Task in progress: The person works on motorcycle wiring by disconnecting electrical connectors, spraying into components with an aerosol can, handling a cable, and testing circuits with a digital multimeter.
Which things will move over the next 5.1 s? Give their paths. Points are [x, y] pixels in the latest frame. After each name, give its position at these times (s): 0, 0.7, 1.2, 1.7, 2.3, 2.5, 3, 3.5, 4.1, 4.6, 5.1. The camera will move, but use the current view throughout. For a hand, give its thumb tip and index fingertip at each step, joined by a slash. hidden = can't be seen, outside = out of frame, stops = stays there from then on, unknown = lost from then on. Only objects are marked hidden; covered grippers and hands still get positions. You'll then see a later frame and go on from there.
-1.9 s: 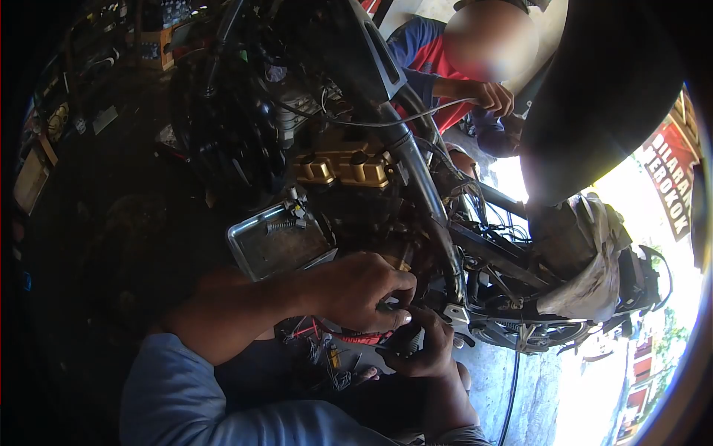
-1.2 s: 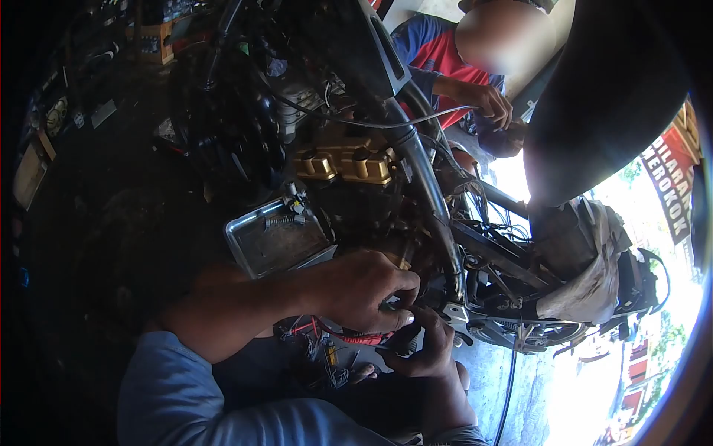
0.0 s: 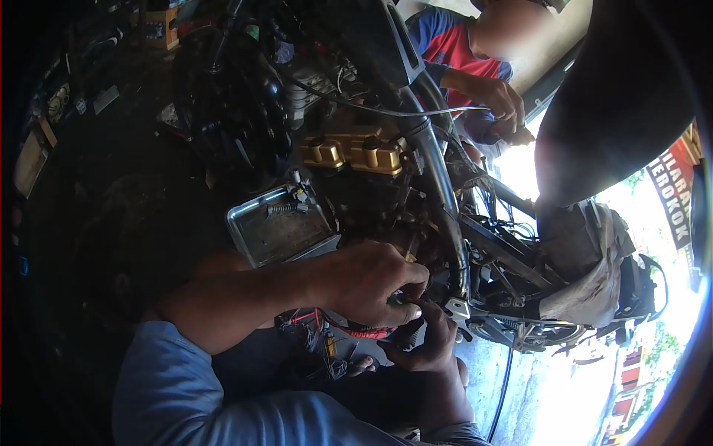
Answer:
small black motorcycle battery with red label: [392, 327] [397, 325] [404, 331] [424, 363] [410, 332] [403, 330] [397, 315] [406, 316] [415, 321] [349, 339] hidden
left hand: [412, 313]/[411, 292] [421, 315]/[416, 293] [429, 317]/[423, 293] [451, 365]/[446, 325] [402, 352]/[421, 311] [399, 346]/[422, 305] [398, 327]/[413, 289] [401, 329]/[423, 291] [409, 335]/[432, 298] [390, 334]/[406, 297] [414, 332]/[418, 310]
right hand: [386, 341]/[412, 299] [389, 341]/[413, 302] [384, 359]/[412, 313] [403, 367]/[449, 341] [392, 350]/[446, 327] [393, 344]/[442, 323] [384, 327]/[420, 302] [390, 330]/[427, 305] [403, 336]/[436, 311] [338, 349]/[352, 329] [294, 345]/[298, 334]

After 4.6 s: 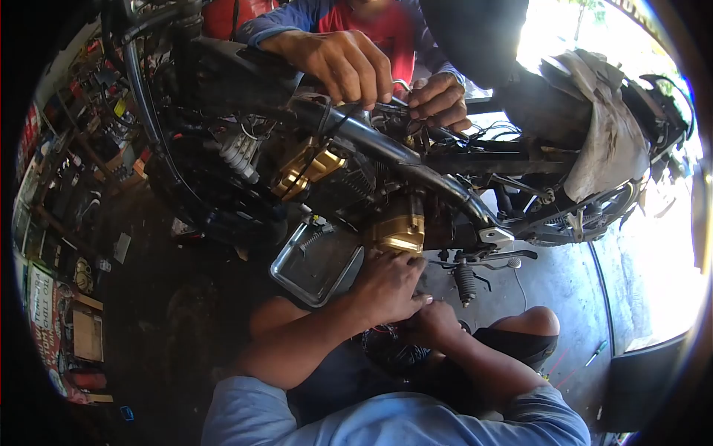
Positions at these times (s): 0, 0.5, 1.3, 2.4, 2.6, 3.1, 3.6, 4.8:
small black motorcycle battery with red label: [408, 319] hidden hidden hidden hidden hidden hidden [357, 315]
thin test wire with small connector: hidden hidden hidden hidden hidden [465, 206] [390, 86] [442, 192]
left hand: [427, 297]/[423, 257] [443, 285]/[436, 263] [419, 239]/[413, 227] [409, 365]/[441, 327] [414, 352]/[444, 311] [453, 274]/[455, 255] [419, 235]/[425, 213] [408, 200]/[400, 191]
right hand: [402, 332]/[407, 308] [376, 347]/[376, 336] [438, 252]/[431, 240] [427, 337]/[417, 314] [430, 329]/[415, 301] [463, 172]/[464, 148] [414, 115]/[399, 88] [463, 185]/[449, 188]

